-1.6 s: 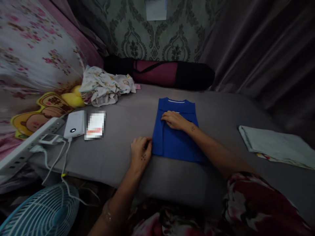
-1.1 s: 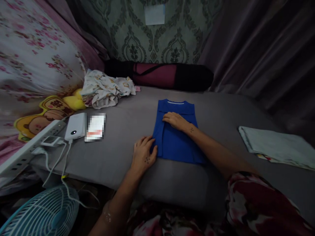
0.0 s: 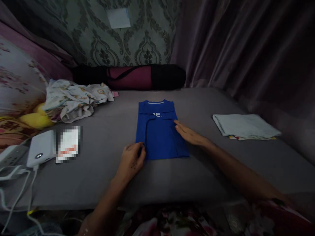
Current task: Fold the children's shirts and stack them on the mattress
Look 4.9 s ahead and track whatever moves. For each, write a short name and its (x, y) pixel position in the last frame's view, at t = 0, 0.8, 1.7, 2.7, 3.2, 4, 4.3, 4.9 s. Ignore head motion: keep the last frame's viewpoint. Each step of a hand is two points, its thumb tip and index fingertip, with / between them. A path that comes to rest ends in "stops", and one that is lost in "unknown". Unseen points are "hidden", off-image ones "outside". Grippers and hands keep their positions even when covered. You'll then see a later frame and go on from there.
blue children's T-shirt: (159, 130) (159, 129) (159, 129) (159, 129) (159, 129) (158, 122) stops
left hand: (144, 148)/(146, 149) (152, 140)/(149, 131) (154, 142)/(148, 131) (142, 160)/(146, 153) (133, 155)/(145, 144) (142, 131)/(140, 132) (142, 131)/(140, 131) (153, 137)/(155, 129)
right hand: (175, 127)/(172, 121) (168, 139)/(169, 128) (167, 141)/(170, 129) (183, 158)/(176, 152) (189, 152)/(177, 143) (180, 131)/(178, 126) (181, 134)/(179, 126) (163, 143)/(158, 132)

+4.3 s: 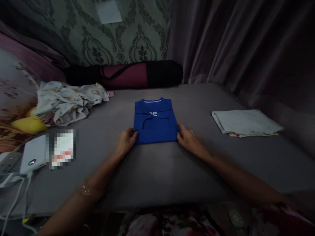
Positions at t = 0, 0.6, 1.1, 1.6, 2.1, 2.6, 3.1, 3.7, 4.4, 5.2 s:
left hand: (138, 132)/(136, 132) (150, 137)/(151, 129) (152, 139)/(152, 129) (155, 140)/(154, 129) (152, 139)/(147, 128) (148, 135)/(142, 125) (150, 140)/(147, 129) (157, 145)/(158, 134) (154, 138)/(157, 136) (134, 140)/(147, 130)
right hand: (179, 133)/(176, 125) (160, 143)/(154, 133) (158, 144)/(152, 135) (158, 144)/(153, 134) (165, 135)/(166, 125) (169, 131)/(172, 122) (167, 134)/(169, 124) (160, 144)/(157, 133) (169, 139)/(161, 131) (179, 136)/(165, 128)

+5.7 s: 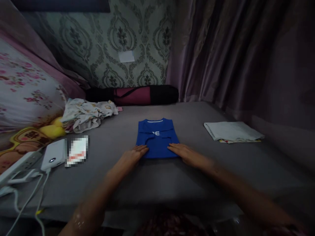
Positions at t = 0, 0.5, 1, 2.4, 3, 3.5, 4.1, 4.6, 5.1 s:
blue children's T-shirt: (157, 138) (157, 140) (156, 134) (156, 131) stops
left hand: (136, 157)/(150, 149) (140, 146)/(141, 145) (141, 128)/(142, 128) (154, 130)/(153, 126) (154, 130)/(151, 126) (153, 130)/(148, 125) (152, 130)/(145, 126) (148, 130)/(142, 126) (140, 124)/(140, 122)
right hand: (183, 154)/(168, 148) (177, 142)/(173, 141) (171, 124)/(171, 125) (156, 131)/(155, 126) (156, 131)/(155, 125) (158, 130)/(159, 124) (161, 129)/(164, 124) (164, 127)/(168, 123) (161, 128)/(164, 124)

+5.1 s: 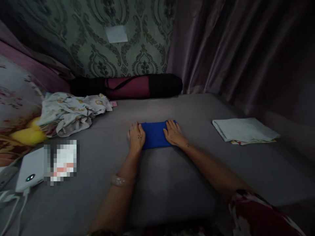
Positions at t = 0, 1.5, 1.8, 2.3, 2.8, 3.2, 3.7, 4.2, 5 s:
blue children's T-shirt: (157, 134) (157, 134) (157, 134) (157, 134) (157, 134) (160, 134) (160, 134) (165, 135) (161, 108)
left hand: (140, 125)/(139, 121) (127, 124)/(132, 122) (132, 123)/(136, 122) (153, 131)/(150, 125) (151, 130)/(149, 125) (144, 126)/(145, 123) (147, 126)/(145, 124) (152, 129)/(152, 126) (137, 110)/(139, 106)
right hand: (164, 128)/(167, 122) (136, 136)/(135, 125) (137, 133)/(137, 124) (161, 130)/(162, 123) (165, 126)/(168, 121) (173, 122)/(170, 121) (173, 123)/(170, 120) (180, 127)/(172, 118) (182, 111)/(177, 109)

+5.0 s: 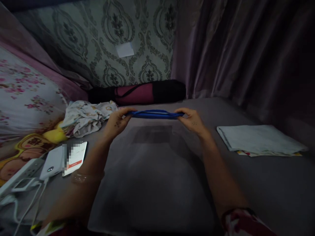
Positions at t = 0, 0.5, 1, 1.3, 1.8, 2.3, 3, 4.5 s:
blue children's T-shirt: (156, 115) (156, 133) stops
left hand: (133, 116)/(136, 113) (131, 147)/(142, 143) (154, 137)/(152, 129) (156, 141)/(152, 131) (153, 130)/(152, 124) (154, 132)/(154, 126) (152, 131)/(149, 125) (133, 127)/(137, 125)
right hand: (177, 118)/(172, 115) (179, 138)/(171, 142) (157, 136)/(156, 129) (158, 138)/(157, 131) (156, 131)/(155, 125) (156, 133)/(155, 127) (161, 129)/(162, 123) (146, 131)/(148, 124)

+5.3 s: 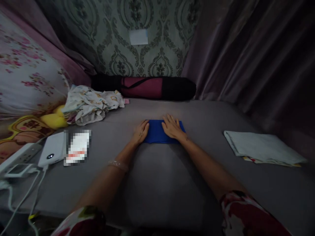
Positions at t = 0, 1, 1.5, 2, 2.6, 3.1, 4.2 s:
blue children's T-shirt: (163, 131) (164, 132) (163, 132) (167, 133) (235, 138) (268, 143) (253, 146)
left hand: (148, 124)/(149, 120) (147, 127)/(142, 130) unknown
right hand: (162, 123)/(162, 117) (186, 126)/(185, 130) (176, 130)/(178, 128) (181, 129)/(181, 128) (264, 138)/(260, 133) (298, 143)/(293, 138) (275, 138)/(274, 135)

